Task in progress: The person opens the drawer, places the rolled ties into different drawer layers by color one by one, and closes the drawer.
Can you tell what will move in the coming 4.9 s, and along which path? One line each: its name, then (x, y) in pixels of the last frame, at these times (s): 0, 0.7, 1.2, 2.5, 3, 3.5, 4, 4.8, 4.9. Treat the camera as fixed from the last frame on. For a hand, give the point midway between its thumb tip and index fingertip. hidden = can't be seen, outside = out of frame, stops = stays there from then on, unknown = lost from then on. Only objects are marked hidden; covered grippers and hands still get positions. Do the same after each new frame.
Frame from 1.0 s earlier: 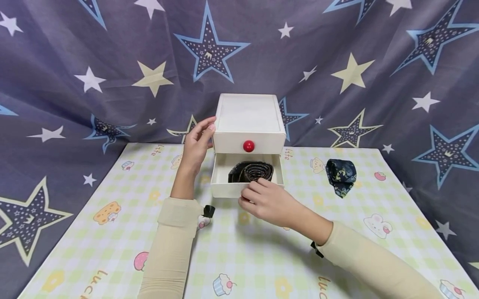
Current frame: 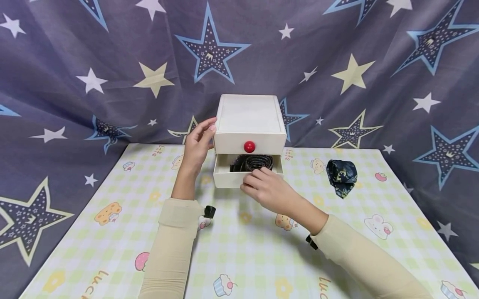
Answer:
white drawer with red knob: (247, 176) (248, 171) (247, 169) (247, 165) stops
right hand: (238, 187) (238, 180) (239, 175) (240, 168) (240, 167) (240, 166) (240, 169) (237, 184) (238, 185)

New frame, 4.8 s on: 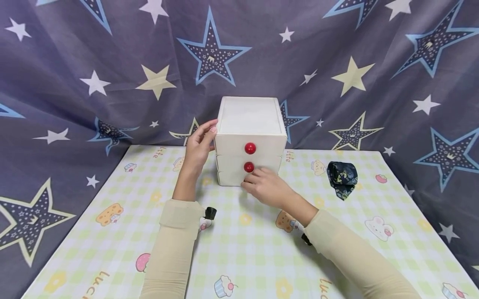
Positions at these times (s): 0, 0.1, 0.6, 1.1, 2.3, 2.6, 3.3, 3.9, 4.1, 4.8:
right hand: (238, 186) (239, 187) (240, 187) (240, 186) (240, 185) (240, 184) (239, 187) (240, 192) (240, 194) (238, 198)

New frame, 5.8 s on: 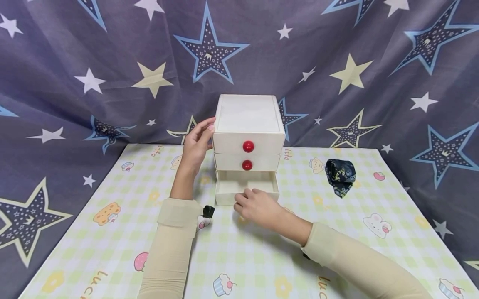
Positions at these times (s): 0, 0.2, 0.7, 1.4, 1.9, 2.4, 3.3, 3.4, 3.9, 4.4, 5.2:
right hand: (237, 203) (237, 205) (237, 212) (240, 217) (259, 202) (292, 180) (328, 168) (329, 168) (327, 168) (324, 168) (324, 171)

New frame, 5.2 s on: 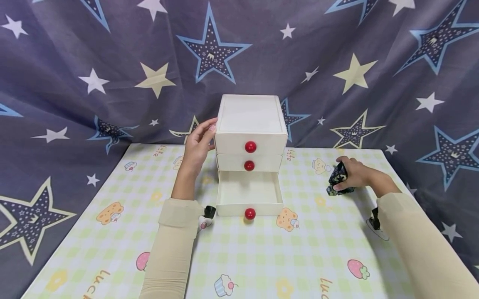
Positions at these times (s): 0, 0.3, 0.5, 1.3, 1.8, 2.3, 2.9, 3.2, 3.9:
rolled navy floral tie: (340, 179) (340, 179) (340, 178) (336, 177) (331, 168) (313, 168) (284, 173) (268, 180) (253, 189)
right hand: (327, 172) (329, 170) (329, 172) (328, 176) (324, 168) (306, 169) (276, 175) (261, 179) (252, 182)

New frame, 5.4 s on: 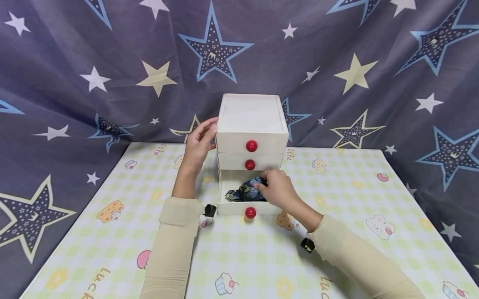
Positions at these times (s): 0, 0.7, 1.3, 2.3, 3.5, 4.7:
white drawer with red knob: (250, 202) (250, 202) (250, 202) (250, 202) (250, 199) (248, 189)
right hand: (250, 185) (250, 189) (250, 187) (243, 207) (243, 211) (241, 198)

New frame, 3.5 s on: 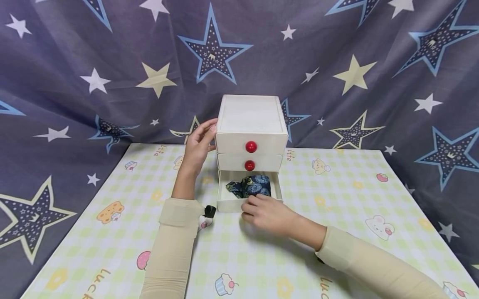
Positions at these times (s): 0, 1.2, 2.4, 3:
white drawer with red knob: (249, 199) (248, 189) (248, 180) (249, 178)
right hand: (243, 212) (241, 199) (242, 188) (243, 184)

